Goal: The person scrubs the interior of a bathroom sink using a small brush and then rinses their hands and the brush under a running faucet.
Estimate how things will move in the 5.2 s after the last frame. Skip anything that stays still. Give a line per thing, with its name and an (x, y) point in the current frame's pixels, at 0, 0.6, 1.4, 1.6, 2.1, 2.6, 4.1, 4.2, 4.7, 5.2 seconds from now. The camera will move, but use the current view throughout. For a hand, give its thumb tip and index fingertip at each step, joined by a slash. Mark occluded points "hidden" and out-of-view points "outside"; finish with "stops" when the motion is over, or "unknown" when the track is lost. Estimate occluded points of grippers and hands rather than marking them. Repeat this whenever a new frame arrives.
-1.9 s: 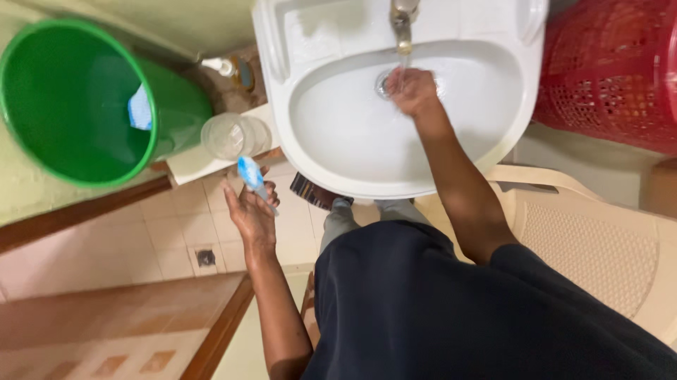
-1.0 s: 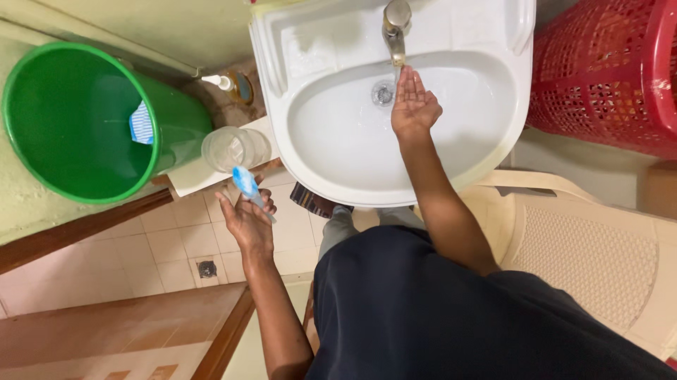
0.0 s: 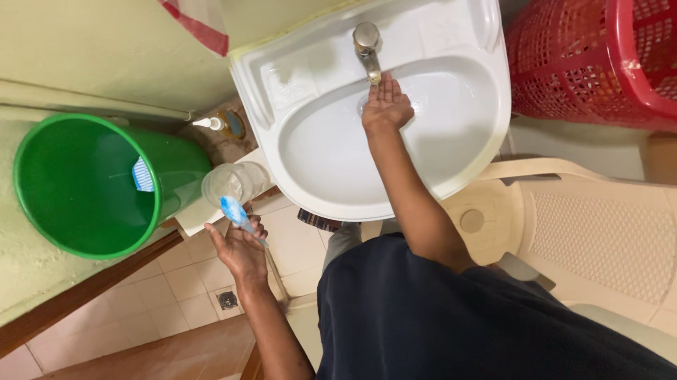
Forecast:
right hand: (404, 99)/(393, 81) (410, 101)/(404, 79) (400, 96)/(383, 88) (398, 96)/(381, 86) (401, 95)/(384, 84) (414, 84)/(379, 83) (415, 89)/(386, 88) (419, 89)/(387, 89) (424, 87)/(384, 85) (426, 91)/(386, 90)

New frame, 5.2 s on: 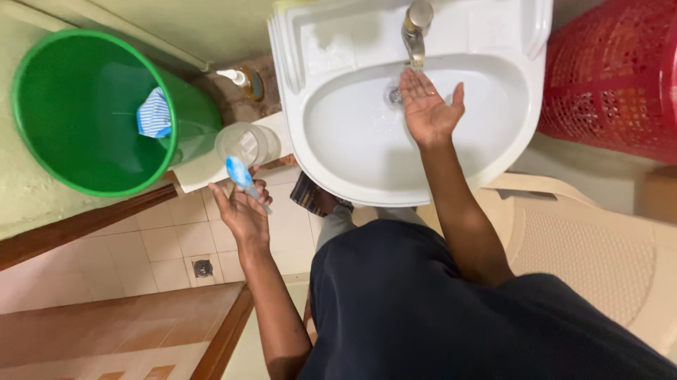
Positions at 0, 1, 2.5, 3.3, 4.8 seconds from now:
right hand: (460, 82)/(418, 74) (426, 85)/(410, 73) (432, 90)/(415, 78) (430, 86)/(413, 69) (417, 73)/(421, 81)

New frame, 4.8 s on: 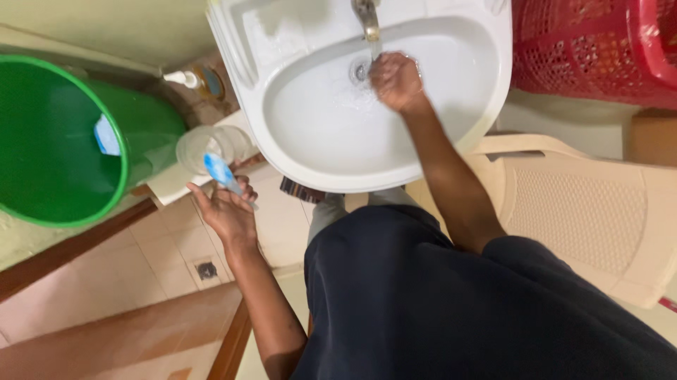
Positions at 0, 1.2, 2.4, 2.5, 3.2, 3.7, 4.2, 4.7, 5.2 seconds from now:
small blue scrub brush: (221, 172) (252, 170) (308, 127) (307, 127) (308, 135) (295, 139) (289, 144) (286, 149) (285, 152)
left hand: (184, 184)/(238, 163) (226, 173)/(265, 160) (289, 120)/(324, 126) (287, 121)/(322, 126) (288, 130)/(323, 133) (275, 137)/(311, 139) (268, 142)/(305, 142) (265, 147)/(302, 146) (262, 151)/(300, 148)
right hand: (390, 54)/(395, 61) (368, 88)/(364, 98) (430, 56)/(420, 48) (428, 64)/(412, 64) (389, 64)/(394, 68) outside (378, 71)/(380, 73) outside (395, 66)/(386, 68)

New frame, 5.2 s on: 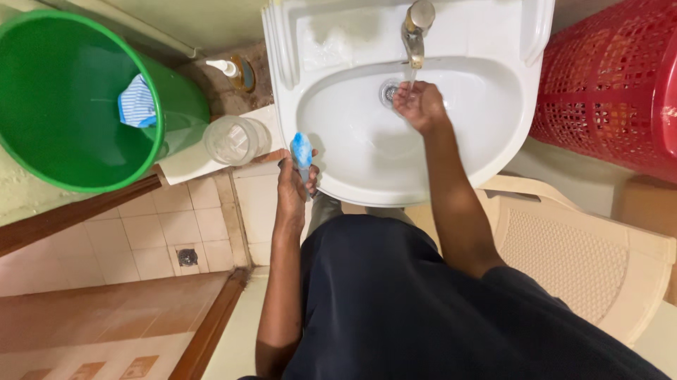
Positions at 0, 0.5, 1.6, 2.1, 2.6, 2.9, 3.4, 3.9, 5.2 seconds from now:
small blue scrub brush: (303, 155) (299, 157) (286, 160) (282, 162) (274, 171) (269, 172) (267, 175) (263, 180) (275, 165)
left hand: (282, 151)/(317, 153) (277, 151)/(313, 153) (265, 157)/(302, 155) (260, 161)/(285, 150) (253, 171)/(289, 165) (248, 172)/(284, 165) (246, 174)/(282, 167) (244, 180)/(274, 168) (253, 163)/(286, 156)
right hand: (416, 84)/(408, 85) (396, 100)/(405, 103) (432, 80)/(428, 80) (395, 73)/(404, 84) (309, 23)/(310, 23) (358, 75)/(341, 79) (361, 115)/(356, 105) (334, 136)/(346, 101) (415, 96)/(420, 100)

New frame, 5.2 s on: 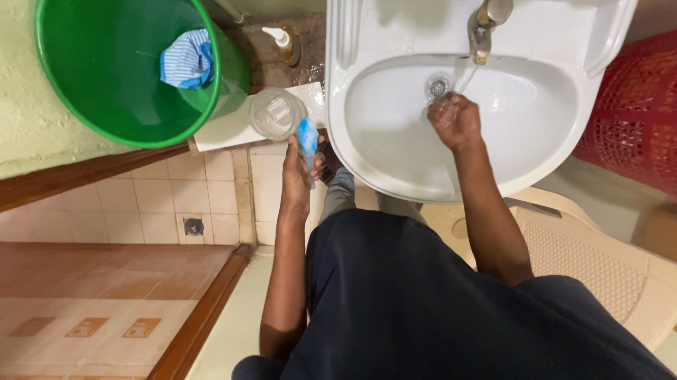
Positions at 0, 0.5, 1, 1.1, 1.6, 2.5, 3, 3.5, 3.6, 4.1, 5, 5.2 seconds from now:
small blue scrub brush: (308, 141) (310, 141) (303, 143) (301, 140) (302, 141) (301, 141) (298, 131) (296, 132) (297, 133) (295, 131) (305, 122) (303, 119)
left hand: (288, 137)/(319, 135) (289, 135)/(321, 140) (283, 136)/(316, 140) (282, 135)/(315, 138) (283, 136)/(313, 136) (282, 137)/(312, 135) (278, 125)/(312, 129) (277, 128)/(312, 130) (277, 128)/(313, 131) (277, 128)/(312, 130) (286, 115)/(321, 121) (283, 114)/(319, 119)
right hand: (453, 95)/(457, 99) (410, 1)/(404, 24) (379, 44)/(366, 32) (385, 63)/(371, 54) (363, 37)/(365, 6) (399, 36)/(397, 13) (465, 83)/(456, 83) (462, 67)/(458, 61) (468, 64)/(455, 56) (481, 65)/(452, 59) (392, 88)/(365, 100) (434, 103)/(420, 105)

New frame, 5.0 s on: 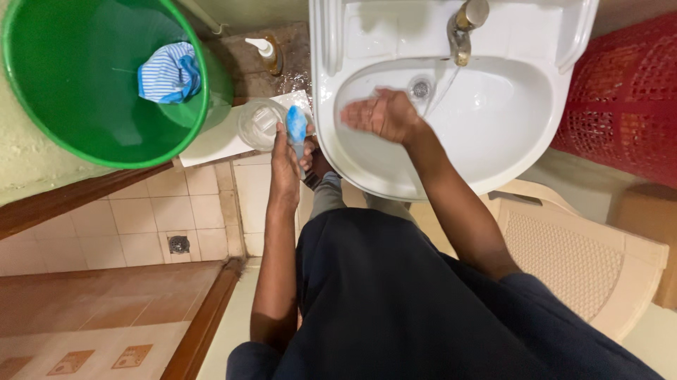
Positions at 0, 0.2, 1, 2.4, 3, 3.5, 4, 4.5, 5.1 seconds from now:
small blue scrub brush: (296, 129) (294, 126) (287, 128) (276, 132) (270, 136) (276, 138) (290, 136) (283, 140) (281, 133)
left hand: (277, 123)/(311, 127) (274, 122)/(309, 125) (267, 125)/(301, 125) (255, 128)/(293, 129) (246, 134)/(281, 130) (253, 132)/(291, 133) (270, 130)/(305, 136) (261, 135)/(295, 136) (258, 133)/(294, 137)
right hand: (378, 90)/(352, 103) (418, 102)/(405, 105) (417, 81)/(399, 80) (399, 65)/(382, 53) (384, 86)/(401, 62) (412, 90)/(426, 71) (439, 65)/(440, 69) (536, 38)/(539, 15) (484, 62)/(490, 42)

